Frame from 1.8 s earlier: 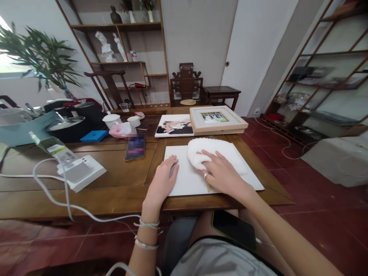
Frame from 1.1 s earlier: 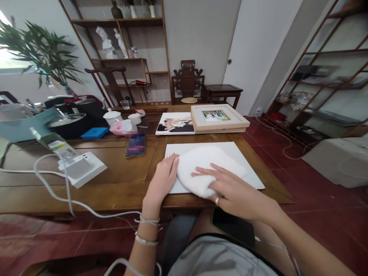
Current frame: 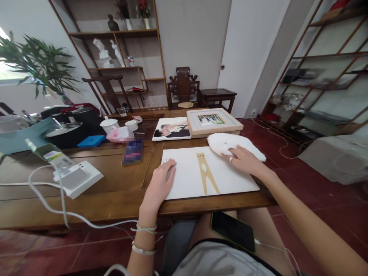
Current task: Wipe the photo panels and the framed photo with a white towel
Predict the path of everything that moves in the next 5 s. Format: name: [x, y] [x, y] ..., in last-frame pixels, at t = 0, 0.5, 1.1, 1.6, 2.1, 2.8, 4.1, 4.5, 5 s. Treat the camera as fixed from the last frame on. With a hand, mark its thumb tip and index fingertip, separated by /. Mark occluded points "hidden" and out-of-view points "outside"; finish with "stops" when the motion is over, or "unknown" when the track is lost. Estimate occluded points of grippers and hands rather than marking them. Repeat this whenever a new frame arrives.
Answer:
white towel: [235, 146] [243, 162] [241, 163] [234, 149] [245, 170] [248, 173] [231, 155] [222, 173] [182, 161]
left hand: [175, 169]/[178, 164] [175, 168]/[178, 164] [174, 168]/[178, 164] [175, 167]/[178, 164] [175, 168]/[178, 164] [175, 168]/[178, 164] [175, 168]/[178, 164] [175, 168]/[178, 165] [150, 162]/[153, 155]
right hand: [226, 156]/[225, 160] [238, 181]/[235, 186] [237, 184]/[232, 188] [225, 164]/[220, 164] [237, 189]/[235, 197] [237, 192]/[230, 196] [213, 163]/[209, 165] [217, 198]/[209, 201] [175, 184]/[170, 184]

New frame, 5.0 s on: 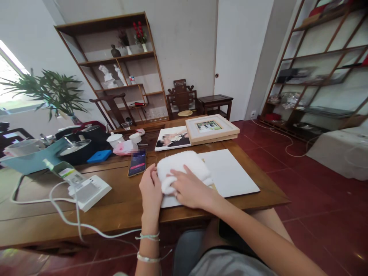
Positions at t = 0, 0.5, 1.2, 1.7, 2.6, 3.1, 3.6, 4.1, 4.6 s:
white towel: [183, 169] [241, 166] [249, 160] [249, 161] hidden hidden [236, 156] [227, 164] [228, 158]
large photo panel with dark front and white back: [210, 176] [210, 176] [210, 176] [210, 176] [226, 114] [201, 156] [174, 170] [164, 177] [164, 177]
left hand: [154, 172]/[156, 165] [168, 175]/[163, 168] [167, 175]/[164, 171] [158, 170]/[157, 165] [177, 171]/[172, 162] [187, 185]/[183, 170] [168, 184]/[165, 178] [155, 190]/[155, 183] [154, 189]/[152, 182]
right hand: [178, 191]/[174, 192] [230, 181]/[221, 180] [237, 171]/[229, 169] [232, 172]/[230, 172] [232, 138]/[233, 136] [233, 132]/[221, 138] [239, 168]/[233, 173] [209, 152]/[208, 155] [177, 148]/[175, 142]

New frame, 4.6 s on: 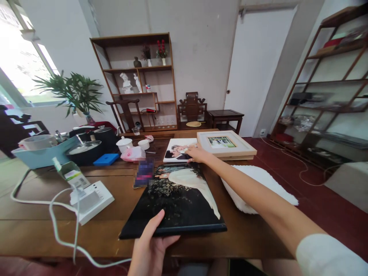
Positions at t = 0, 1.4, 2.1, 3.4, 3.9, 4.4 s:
large photo panel with dark front and white back: [175, 196] [176, 172] [177, 170] [183, 160] stops
small white photo panel with couple portrait: [180, 150] [168, 148] [179, 154] [185, 147] stops
left hand: [165, 213]/[164, 202] [177, 184]/[167, 189] [182, 170]/[176, 170] [180, 156]/[182, 159] unknown
right hand: [188, 161]/[186, 155] [184, 150]/[174, 147] [187, 166]/[177, 162] [203, 147]/[198, 143] [244, 146]/[248, 145] [242, 138]/[246, 137]

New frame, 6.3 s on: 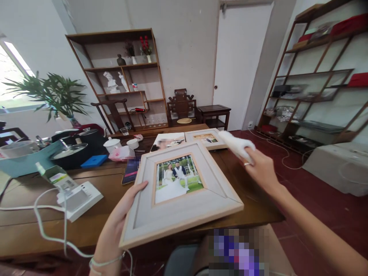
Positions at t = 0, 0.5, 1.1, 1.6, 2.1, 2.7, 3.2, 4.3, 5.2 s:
white towel: [237, 146] [229, 169] [229, 169] [224, 150] [212, 155] [212, 156] [232, 192] [235, 188] [219, 164]
wood-framed wedding photo: [177, 181] [200, 185] [200, 183] [198, 179] stops
left hand: [150, 184]/[154, 180] [175, 183]/[176, 181] [174, 185]/[166, 173] [172, 187]/[175, 178] [171, 187]/[176, 178] [175, 189]/[177, 176] stops
right hand: [246, 161]/[238, 152] [237, 183]/[219, 182] [228, 184]/[214, 177] [236, 167]/[223, 158] [218, 168]/[201, 165] [215, 170]/[203, 167] [238, 218]/[217, 215] [229, 212]/[213, 208] [216, 181]/[205, 176]

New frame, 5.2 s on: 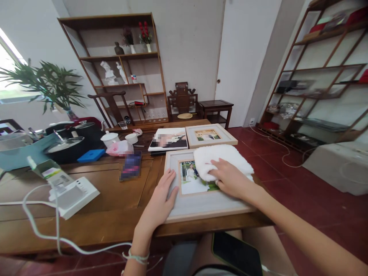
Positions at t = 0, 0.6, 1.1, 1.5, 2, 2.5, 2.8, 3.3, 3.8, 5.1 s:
white towel: [221, 162] [223, 169] [214, 159] [221, 209] [206, 154] [218, 197] [211, 191] [201, 158] [213, 195] [244, 185]
right hand: [219, 179]/[207, 174] [222, 186]/[205, 178] [211, 177]/[200, 175] [228, 247]/[201, 240] [212, 170]/[194, 166] [220, 225]/[200, 221] [214, 219]/[193, 213] [204, 173]/[188, 171] [225, 223]/[206, 229] [255, 212]/[235, 215]

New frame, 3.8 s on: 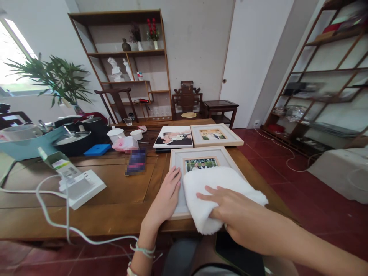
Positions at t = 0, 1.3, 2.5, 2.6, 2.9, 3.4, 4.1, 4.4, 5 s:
white towel: [220, 193] [251, 185] [209, 177] [200, 159] [196, 133] [202, 153] [230, 194] [225, 168] [230, 170]
right hand: [233, 222]/[212, 226] [262, 212]/[241, 214] [220, 191]/[202, 195] [222, 172]/[208, 172] [202, 147]/[186, 145] [211, 163]/[198, 168] [256, 216]/[231, 220] [234, 187]/[212, 185] [231, 191]/[216, 188]

